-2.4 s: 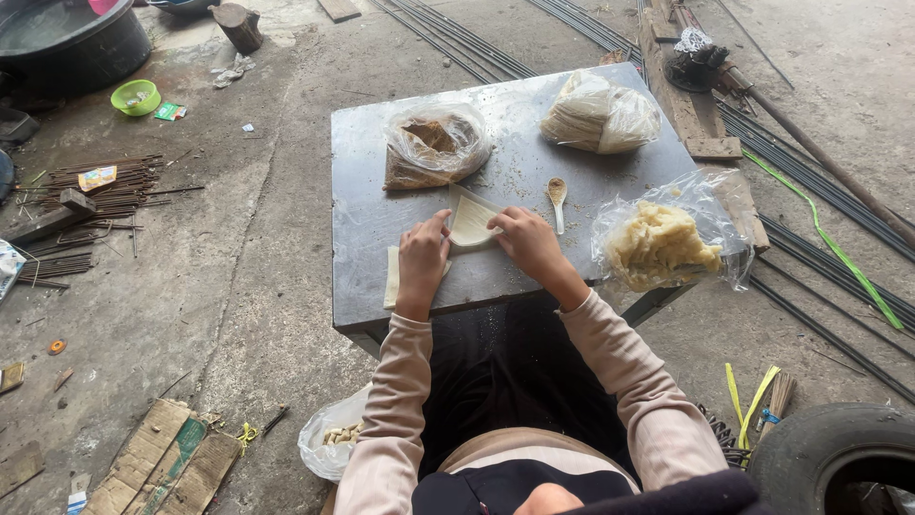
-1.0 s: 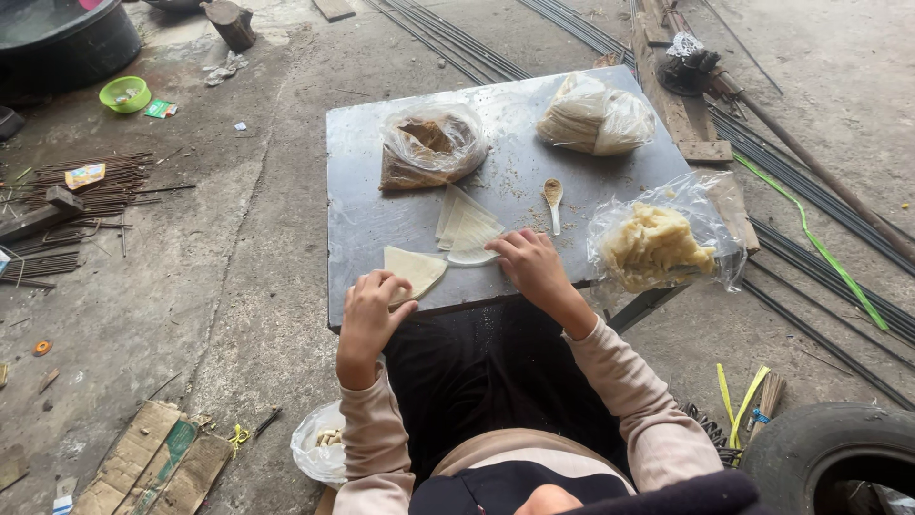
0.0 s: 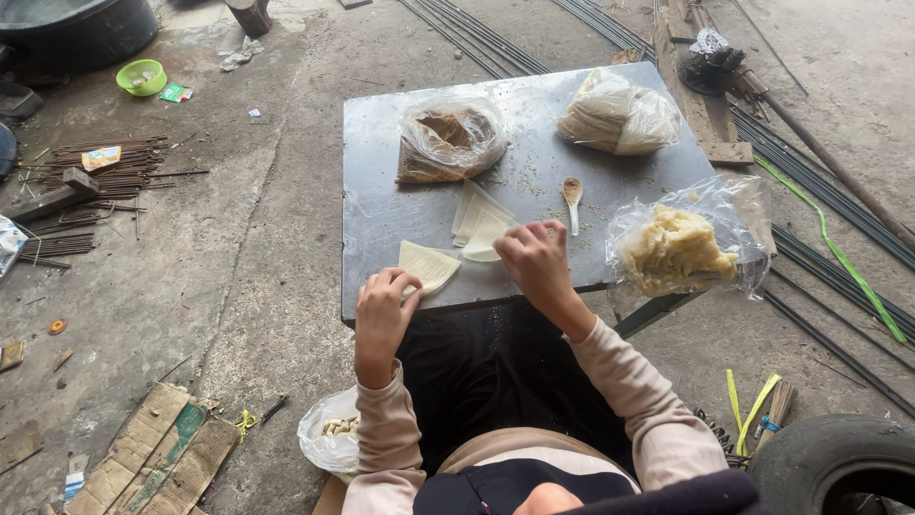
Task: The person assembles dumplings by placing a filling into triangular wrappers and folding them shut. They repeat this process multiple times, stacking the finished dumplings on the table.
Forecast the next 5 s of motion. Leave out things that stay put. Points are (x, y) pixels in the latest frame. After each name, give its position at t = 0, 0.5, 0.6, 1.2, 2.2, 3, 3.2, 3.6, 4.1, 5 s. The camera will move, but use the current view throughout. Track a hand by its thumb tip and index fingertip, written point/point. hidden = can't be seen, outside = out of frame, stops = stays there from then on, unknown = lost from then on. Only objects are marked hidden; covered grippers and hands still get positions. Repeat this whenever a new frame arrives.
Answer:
triangular dough wrapper: (485, 233) (488, 255) (486, 256) hidden hidden hidden hidden hidden hidden hidden
triangular dough wrapper: (427, 266) (427, 265) (429, 266) (491, 256) (511, 270) (511, 273) (511, 273) (511, 273) hidden hidden
triangular dough wrapper: hidden hidden hidden (418, 265) (418, 265) (435, 259) (434, 258) (481, 267) (511, 276) (519, 283)
left hand: (424, 293)/(417, 284) (416, 288)/(412, 277) (415, 282)/(411, 275) (474, 273)/(471, 266) (492, 297)/(480, 276) (451, 280)/(442, 270) (442, 272)/(435, 268) (482, 269)/(477, 264) (515, 304)/(511, 289) (508, 290)/(508, 273)
right hand: (496, 246)/(498, 246) (502, 284)/(499, 256) (488, 286)/(484, 252) (504, 264)/(503, 258) (548, 284)/(546, 273) (546, 294)/(544, 284) (547, 293)/(544, 285) (541, 293)/(542, 271) (535, 292)/(536, 284) (671, 298)/(691, 257)

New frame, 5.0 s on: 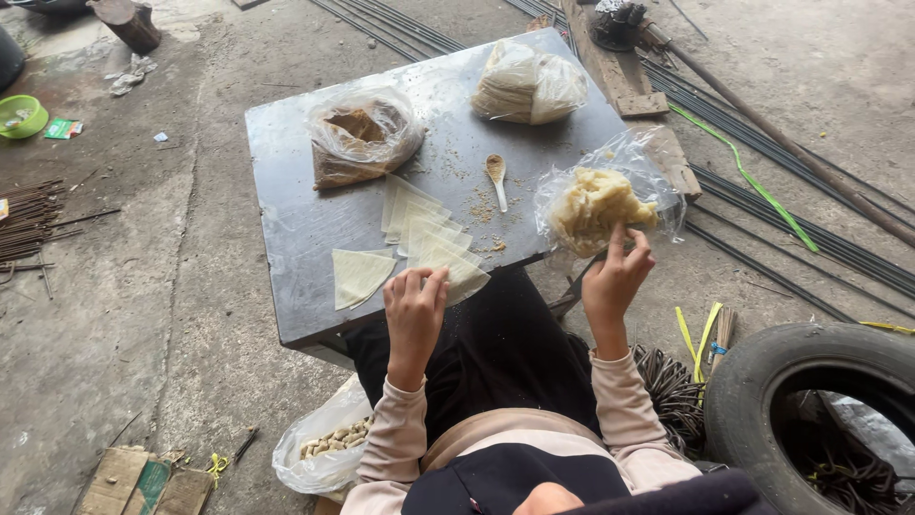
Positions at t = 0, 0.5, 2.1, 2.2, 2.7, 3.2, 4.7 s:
left hand: (447, 283)/(444, 267) (445, 281)/(441, 268) (446, 280)/(442, 267) (445, 280)/(441, 267) (444, 280)/(441, 267) (444, 282)/(439, 264) (442, 283)/(428, 280)
right hand: (608, 261)/(619, 218) (588, 275)/(588, 232) (581, 279)/(583, 255) (581, 278)/(588, 251) (577, 276)/(582, 243) (585, 283)/(590, 262) (466, 266)/(423, 246)

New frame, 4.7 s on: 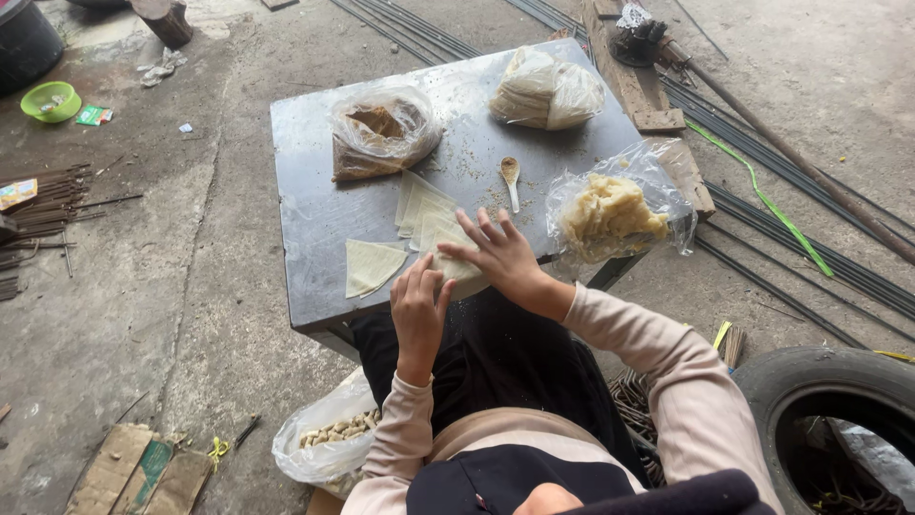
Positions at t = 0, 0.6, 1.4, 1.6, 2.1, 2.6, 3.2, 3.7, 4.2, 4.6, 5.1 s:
left hand: (454, 278)/(440, 275) (454, 278)/(442, 273) (456, 279)/(442, 273) (456, 279)/(442, 273) (456, 279)/(440, 272) (459, 280)/(432, 265) (448, 257)/(422, 233) (448, 253)/(424, 234) (440, 255)/(423, 237) (431, 239)/(425, 225) (430, 239)/(422, 229)
right hand: (478, 264)/(437, 242) (482, 266)/(441, 253) (491, 265)/(447, 262) (491, 264)/(443, 257) (487, 250)/(442, 230) (477, 228)/(433, 219) (471, 209)/(428, 192) (475, 238)/(426, 215) (475, 201)/(433, 179) (469, 217)/(423, 195) (471, 203)/(425, 192)

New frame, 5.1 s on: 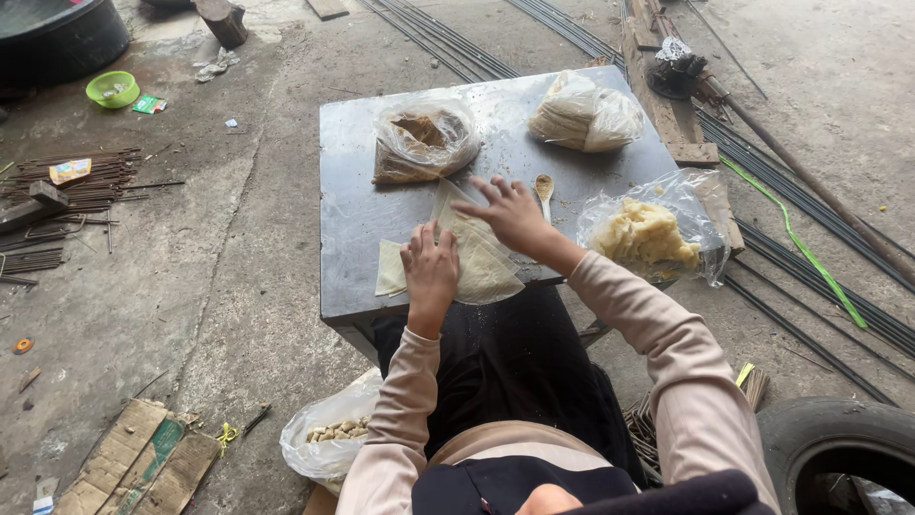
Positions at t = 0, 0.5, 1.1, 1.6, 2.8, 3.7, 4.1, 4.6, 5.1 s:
small white spoon: (545, 196) (545, 196) (545, 196) (545, 196) hidden (506, 135) (476, 133) (442, 131) (490, 232)
left hand: (455, 245)/(449, 235) (455, 250)/(452, 238) (454, 248)/(451, 235) (456, 248)/(452, 235) (456, 247)/(447, 239) (480, 312)/(475, 295) (480, 302)/(472, 298) (482, 298)/(474, 297) (475, 293)/(468, 291)
right hand: (497, 214)/(454, 199) (501, 197)/(466, 173) (479, 194)/(459, 175) (487, 211)/(443, 187) (534, 185)/(539, 184) (518, 138)/(525, 143) (447, 128)/(451, 128) (454, 135)/(465, 135) (506, 237)/(512, 233)

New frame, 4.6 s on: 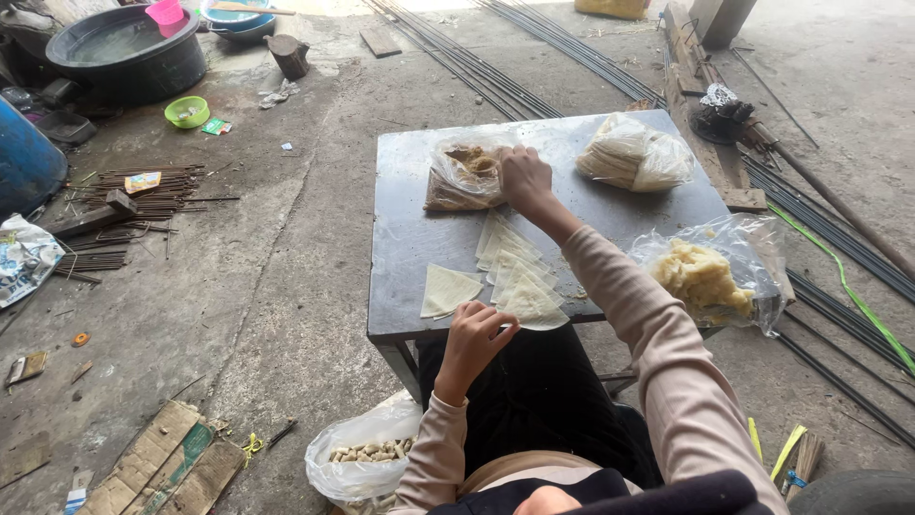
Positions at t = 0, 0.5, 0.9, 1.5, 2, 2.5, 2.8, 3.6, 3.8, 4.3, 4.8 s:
small white spoon: (489, 162) (531, 261) (546, 299) (545, 298) (558, 282) (583, 262) stops
triangular dough wrapper: (533, 306) (533, 306) (533, 306) (533, 306) (533, 306) (533, 306) (534, 310) (527, 306) (523, 302) (519, 294) (518, 295)
left hand: (520, 326)/(512, 324) (514, 320)/(507, 318) (513, 318)/(507, 315) (515, 317)/(509, 315) (518, 317)/(509, 316) (520, 317)/(513, 312) (521, 321)/(516, 299) (522, 318)/(516, 312) (515, 305)/(510, 300) stops
right hand: (499, 166)/(509, 166) (547, 267)/(553, 263) (560, 306)/(560, 295) (561, 303)/(557, 290) (575, 291)/(573, 284) (594, 273)/(606, 241) (554, 339)/(555, 332) (532, 324)/(534, 310) (525, 301)/(529, 298) stops

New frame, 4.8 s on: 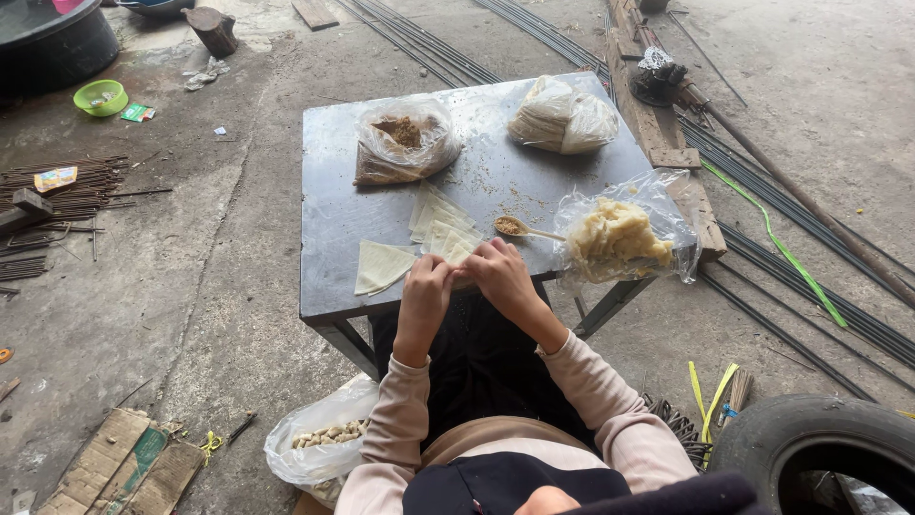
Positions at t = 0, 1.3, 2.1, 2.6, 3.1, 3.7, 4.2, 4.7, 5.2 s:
triangular dough wrapper: (459, 267) (451, 259) (447, 261) (453, 228) (392, 333) hidden hidden hidden hidden
left hand: (456, 274)/(454, 269) (451, 265)/(448, 255) (450, 275)/(446, 271) (451, 278)/(447, 273) (387, 338)/(380, 327) (345, 401)/(339, 388) (381, 458)/(384, 464) (387, 376)/(388, 384) (455, 296)/(452, 287)
right hand: (465, 271)/(467, 267) (460, 261)/(457, 252) (451, 263)/(453, 237) (466, 230)/(467, 219) (412, 325)/(406, 298) (540, 255)/(541, 241) (551, 252)/(554, 237) (538, 240)/(546, 236) (527, 240)/(532, 237)

